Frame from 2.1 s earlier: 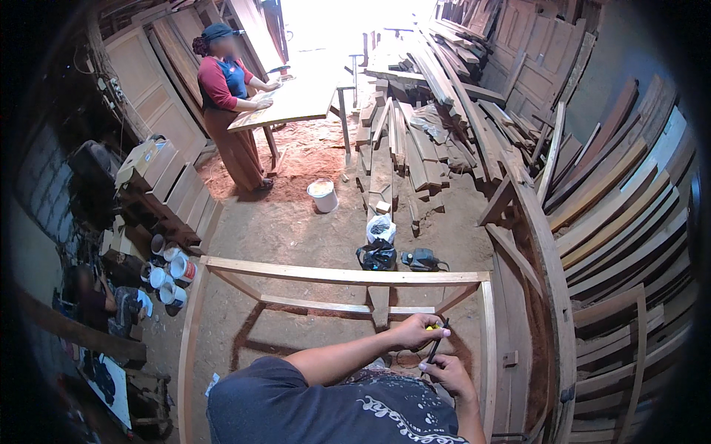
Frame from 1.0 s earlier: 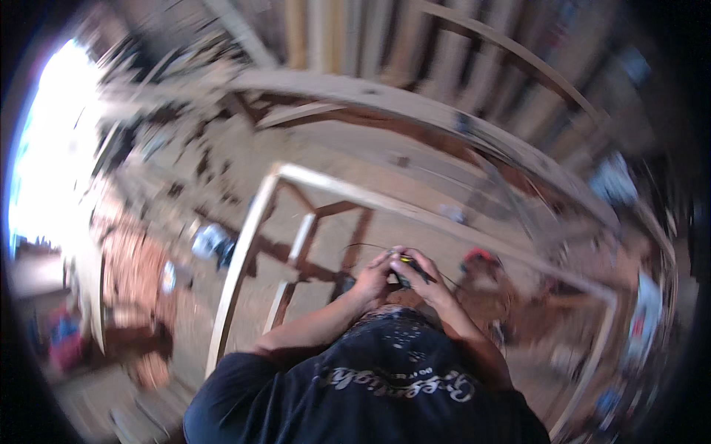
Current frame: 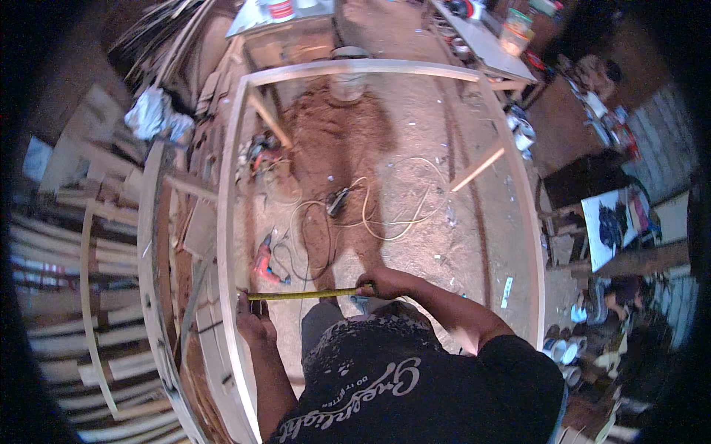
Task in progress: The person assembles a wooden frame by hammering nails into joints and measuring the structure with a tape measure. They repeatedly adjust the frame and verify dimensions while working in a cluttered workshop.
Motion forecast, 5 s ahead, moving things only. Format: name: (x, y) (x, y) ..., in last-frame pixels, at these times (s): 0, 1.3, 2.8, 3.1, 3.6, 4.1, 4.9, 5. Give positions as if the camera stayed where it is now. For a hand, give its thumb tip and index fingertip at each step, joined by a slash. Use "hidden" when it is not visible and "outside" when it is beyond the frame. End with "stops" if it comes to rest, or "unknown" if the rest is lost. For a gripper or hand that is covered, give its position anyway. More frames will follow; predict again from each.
yellow and black tape measure: (367, 290) (481, 261) (530, 185) (532, 178) (523, 184) (464, 150) (357, 181) (332, 191)
black pen: (250, 305) (479, 270) (523, 208) (524, 210) (521, 214) (472, 185) (367, 136) (347, 135)
left hand: (241, 296)/(246, 290) (435, 167)/(434, 171) (486, 112)/(483, 114) (489, 106)/(484, 109) (489, 116)/(485, 119) (457, 131)/(453, 133) (359, 169)/(356, 178) (336, 188)/(334, 199)
right hand: (357, 295)/(359, 290) (477, 254)/(476, 260) (525, 201)/(526, 204) (525, 201)/(525, 206) (518, 203)/(520, 210) (464, 136)/(461, 141) (352, 133)/(353, 140) (331, 132)/(333, 139)

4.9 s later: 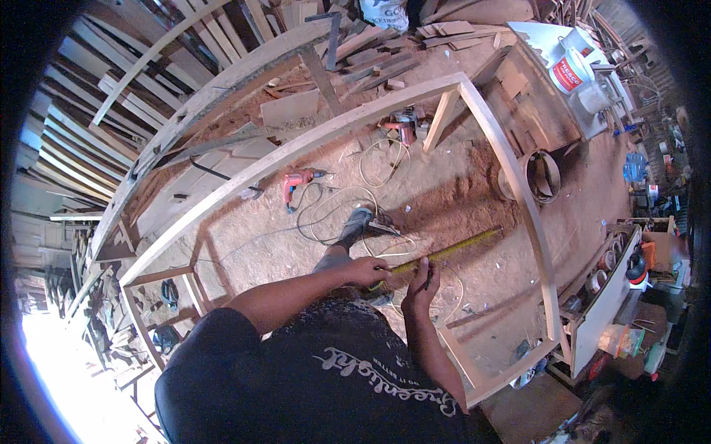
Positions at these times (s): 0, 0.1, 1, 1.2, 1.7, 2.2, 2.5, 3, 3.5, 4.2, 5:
yellow and black tape measure: (375, 282) (357, 259) (284, 183) (281, 180) (281, 177) (281, 176) (293, 173) (293, 166) (295, 159) (282, 170) (280, 167)
black pen: (428, 277) (424, 253) (423, 134) (429, 131) (429, 120) (428, 122) (437, 119) (441, 126) (430, 115) (422, 127) (432, 121)
left hand: (391, 277)/(387, 271) (365, 258)/(357, 256) (290, 187)/(286, 189) (287, 182)/(283, 183) (288, 178)/(285, 181) (287, 178)/(283, 181) (300, 175)/(296, 178) (297, 167)/(292, 172) (295, 168)/(291, 172) (283, 177)/(279, 180) (286, 168)/(281, 171)
right hand: (427, 259)/(421, 262) (421, 233)/(416, 236) (416, 121)/(417, 126) (422, 122)/(423, 127) (419, 111)/(419, 116) (419, 114)/(420, 118) (434, 109)/(432, 113) (436, 120)/(437, 121) (432, 108)/(432, 111) (415, 116)/(419, 119) (421, 108)/(425, 112)

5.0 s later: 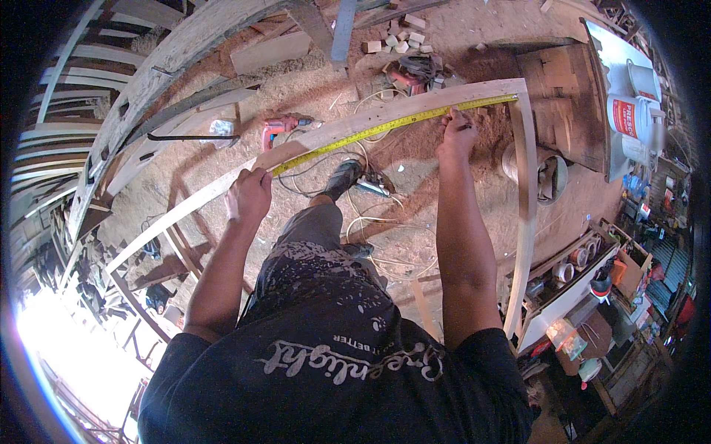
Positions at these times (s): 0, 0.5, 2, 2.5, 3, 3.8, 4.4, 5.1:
yellow and black tape measure: (261, 176) (259, 175) (267, 172) (267, 169) (266, 170) (282, 175) (322, 266) (337, 293)
black pen: (463, 127) (465, 127) (482, 117) (480, 118) (489, 159) outside outside (324, 364)
left hand: (269, 175)/(262, 175) (268, 174)/(261, 173) (275, 168)/(269, 169) (274, 166)/(268, 166) (274, 167)/(267, 166) (290, 174)/(283, 171) (337, 267)/(334, 260) (351, 297)/(348, 296)
right hand: (454, 106)/(457, 110) (456, 107)/(456, 110) (472, 97)/(471, 102) (469, 102)/(472, 107) (480, 115)/(474, 117) outside outside (338, 356)/(329, 350)

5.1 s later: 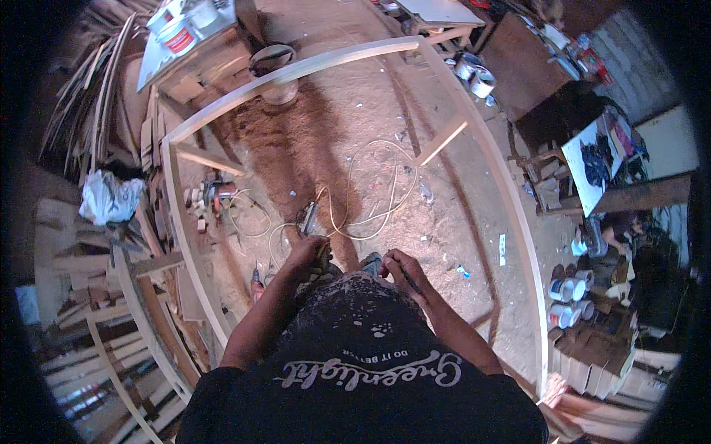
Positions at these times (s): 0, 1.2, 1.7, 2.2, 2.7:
yellow and black tape measure: (321, 254) (347, 273) (369, 312) (413, 331) (431, 334)
black pen: (408, 276) (333, 246) hidden hidden hidden
left hand: (325, 239)/(330, 243) (345, 250)/(348, 248) (333, 213)/(332, 214) (405, 264)/(380, 264) (369, 259)/(361, 254)
right hand: (386, 256)/(384, 268) (329, 278)/(347, 268) (358, 311)/(367, 302) (407, 326)/(412, 324) (426, 329)/(428, 330)

